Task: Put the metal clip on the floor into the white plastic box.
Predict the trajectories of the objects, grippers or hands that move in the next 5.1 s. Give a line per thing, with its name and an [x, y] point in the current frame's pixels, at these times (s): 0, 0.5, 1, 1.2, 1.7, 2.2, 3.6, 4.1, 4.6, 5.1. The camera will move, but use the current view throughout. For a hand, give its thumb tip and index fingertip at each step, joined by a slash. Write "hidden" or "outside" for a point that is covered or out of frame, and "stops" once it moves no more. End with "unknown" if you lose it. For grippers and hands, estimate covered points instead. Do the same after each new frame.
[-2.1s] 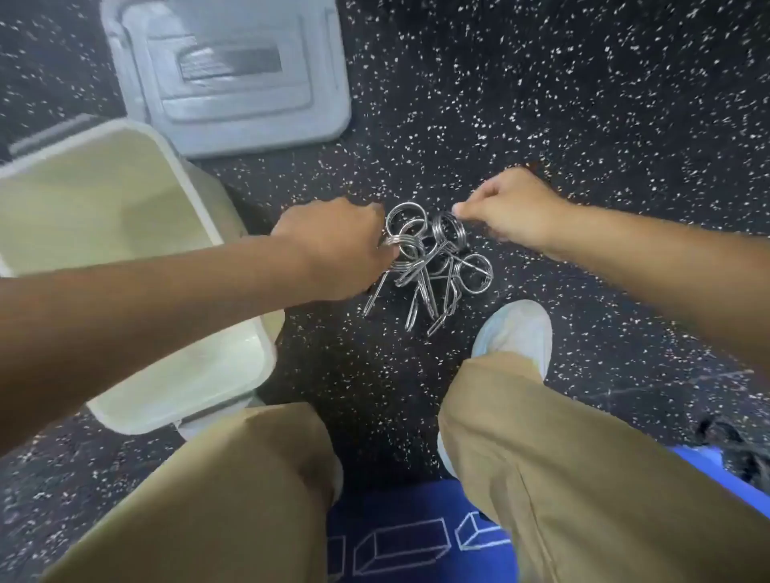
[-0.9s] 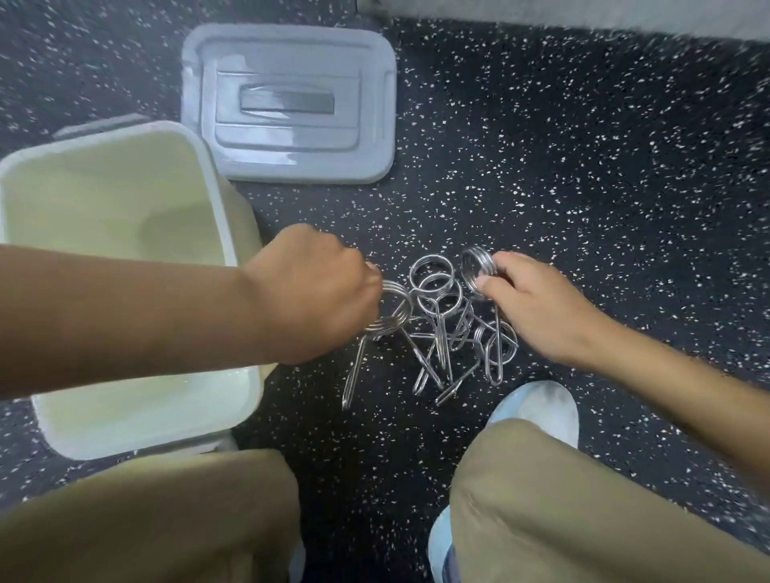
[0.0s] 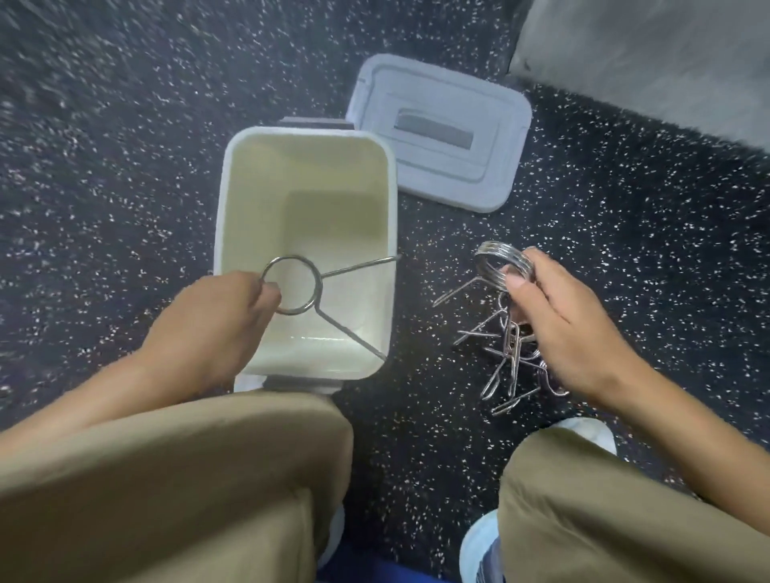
metal spring clip: [500, 276] [485, 271] [517, 216] [502, 201] [357, 170] [311, 225] [320, 223] stops
metal spring clip: [519, 332] [519, 332] [519, 332] [519, 332] [519, 332] [519, 332] [519, 332] [519, 332] [522, 328] [484, 276]
metal spring clip: [514, 308] [514, 308] [514, 308] [514, 308] [514, 308] [514, 308] [514, 308] [514, 308] [514, 308] [513, 328]
left hand: [259, 283]/[249, 317] [266, 289]/[267, 302] [276, 314]/[288, 317] [297, 306]/[302, 310] [271, 260]/[247, 292] [250, 249]/[232, 279] [428, 261]/[390, 276] [527, 310]/[514, 300] [534, 326]/[519, 323] [507, 267]/[495, 274]
right hand: [508, 273]/[512, 298] [501, 255]/[500, 283] [542, 191]/[526, 210] [523, 176]/[505, 193] [341, 131]/[331, 133] [309, 200]/[291, 191] [512, 225]/[543, 250] [555, 331]/[554, 340] [558, 337]/[552, 342] [529, 326]/[523, 322]

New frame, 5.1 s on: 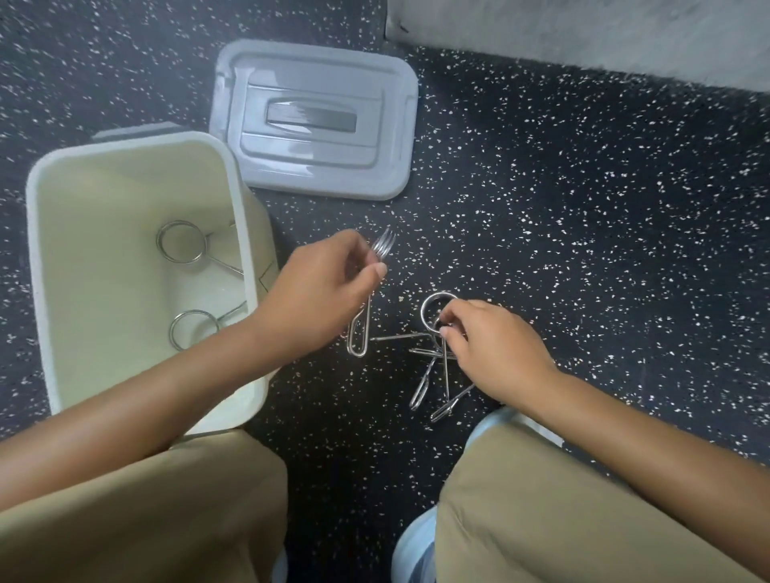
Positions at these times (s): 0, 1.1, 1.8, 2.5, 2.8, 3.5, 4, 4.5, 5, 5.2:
metal spring clip: [371, 276] [137, 318] [192, 327] [195, 334] [181, 335] stops
metal spring clip: [438, 322] [421, 315] [349, 294] [268, 261] [171, 222] [190, 250] [189, 248] [175, 237] stops
left hand: [388, 263]/[379, 272] [95, 270]/[138, 248] [180, 324]/[178, 294] [193, 333]/[171, 310] [154, 317]/[145, 296] [77, 311]/[100, 312] [91, 307]/[112, 307] [109, 276]/[131, 278] [275, 293]/[273, 298] [339, 318]/[329, 316]
right hand: [444, 320]/[441, 316] [406, 312]/[417, 315] [350, 267]/[325, 287] [203, 247]/[180, 199] [80, 199]/[114, 187] [162, 217]/[154, 217] [172, 217]/[158, 212] [176, 212]/[138, 215] [373, 242]/[350, 222] [450, 301]/[441, 291]

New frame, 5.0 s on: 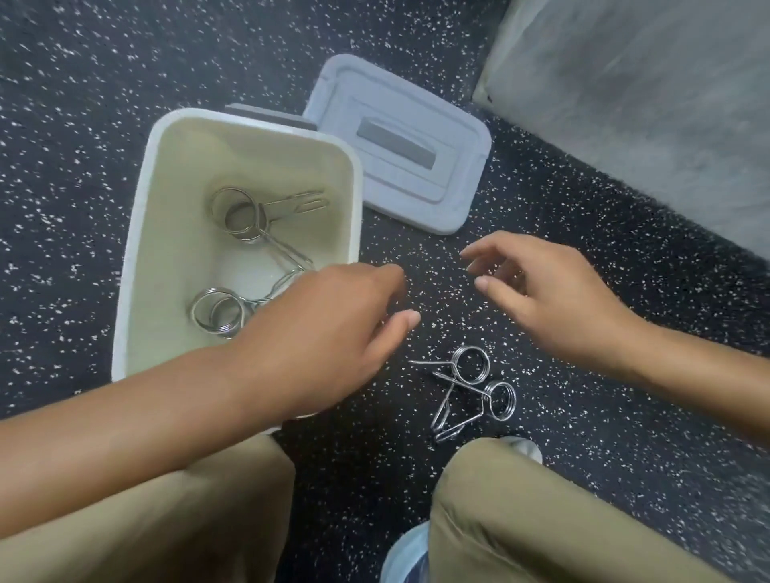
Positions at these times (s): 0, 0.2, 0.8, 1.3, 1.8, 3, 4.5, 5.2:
metal spring clip: [461, 369] [461, 369] [471, 372] [460, 369] [446, 366] [347, 319] [264, 316] [249, 315]
metal spring clip: [488, 400] [488, 400] [494, 403] [517, 399] [549, 372] [470, 317] [365, 253] [211, 206]
left hand: [421, 309]/[397, 309] [449, 340]/[424, 334] [461, 374]/[476, 373] [456, 367]/[472, 362] [432, 362]/[442, 358] [364, 316]/[350, 324] [271, 290]/[221, 328] [180, 240]/[165, 248]
right hand: [478, 280]/[460, 258] [503, 342]/[496, 331] [487, 404]/[496, 414] [515, 401]/[517, 406] [533, 354]/[526, 367] [457, 312]/[446, 322] [378, 216]/[367, 224] [245, 178]/[236, 165]

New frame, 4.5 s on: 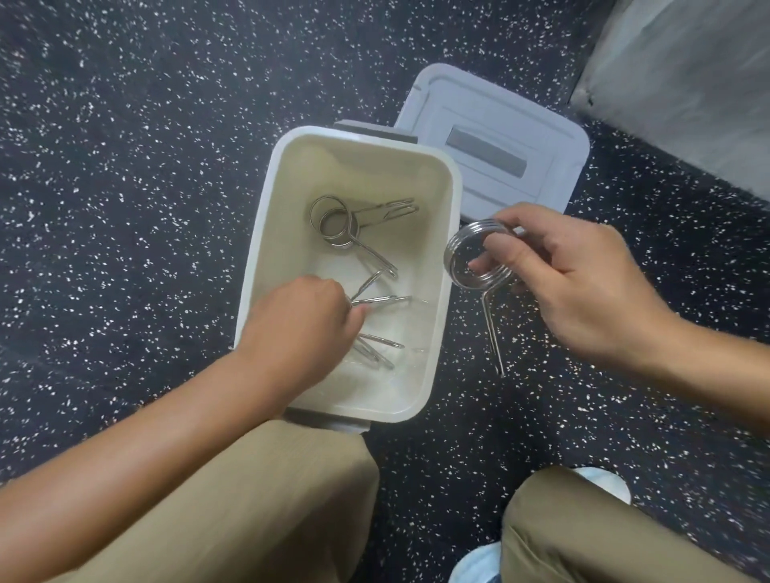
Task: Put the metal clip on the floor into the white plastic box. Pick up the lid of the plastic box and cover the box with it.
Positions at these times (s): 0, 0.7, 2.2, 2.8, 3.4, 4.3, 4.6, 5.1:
metal spring clip: [484, 272] [321, 216] [320, 244] [349, 249] [357, 242] [367, 241] [355, 242] hidden
gray plastic box lid: [488, 151] [488, 151] [488, 151] [489, 155] [547, 151] [552, 152] [504, 198] [379, 248]
left hand: [367, 297]/[322, 329] [306, 250]/[285, 255] [327, 256]/[304, 267] [346, 252]/[342, 251] [355, 248]/[350, 251] [354, 242]/[368, 246] [324, 245]/[350, 239] [207, 234]/[209, 256]
right hand: [490, 232]/[473, 239] [348, 189]/[341, 178] [488, 135]/[498, 119] [488, 150]/[504, 131] [544, 146]/[582, 119] [549, 122]/[607, 154] [496, 170]/[554, 193] [377, 232]/[422, 256]

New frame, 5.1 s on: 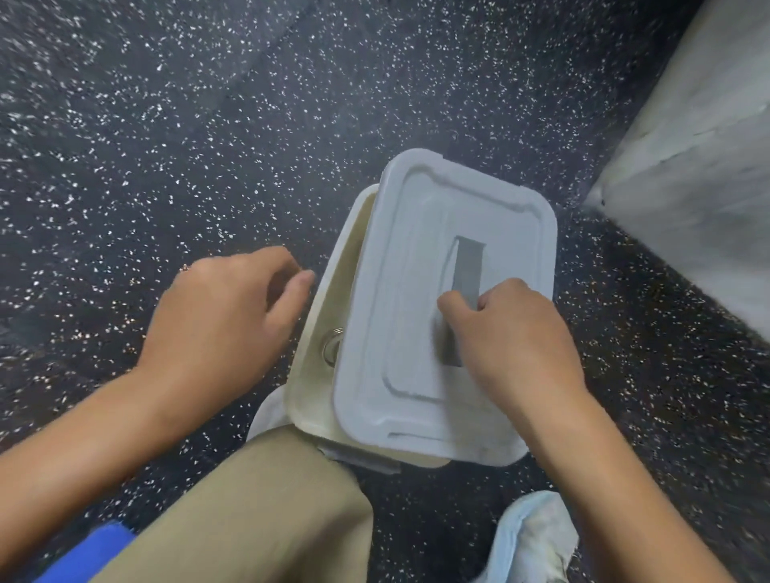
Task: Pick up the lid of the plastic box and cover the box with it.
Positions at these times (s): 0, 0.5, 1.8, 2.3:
gray plastic box lid: [449, 307] [404, 321] [406, 319] [413, 317]
left hand: [311, 271]/[299, 288] [314, 300]/[304, 318] [353, 432]/[399, 404] [472, 374]/[442, 361]
right hand: [455, 293]/[487, 321] [409, 306]/[432, 332] [427, 225]/[449, 203] [462, 223]/[471, 209]

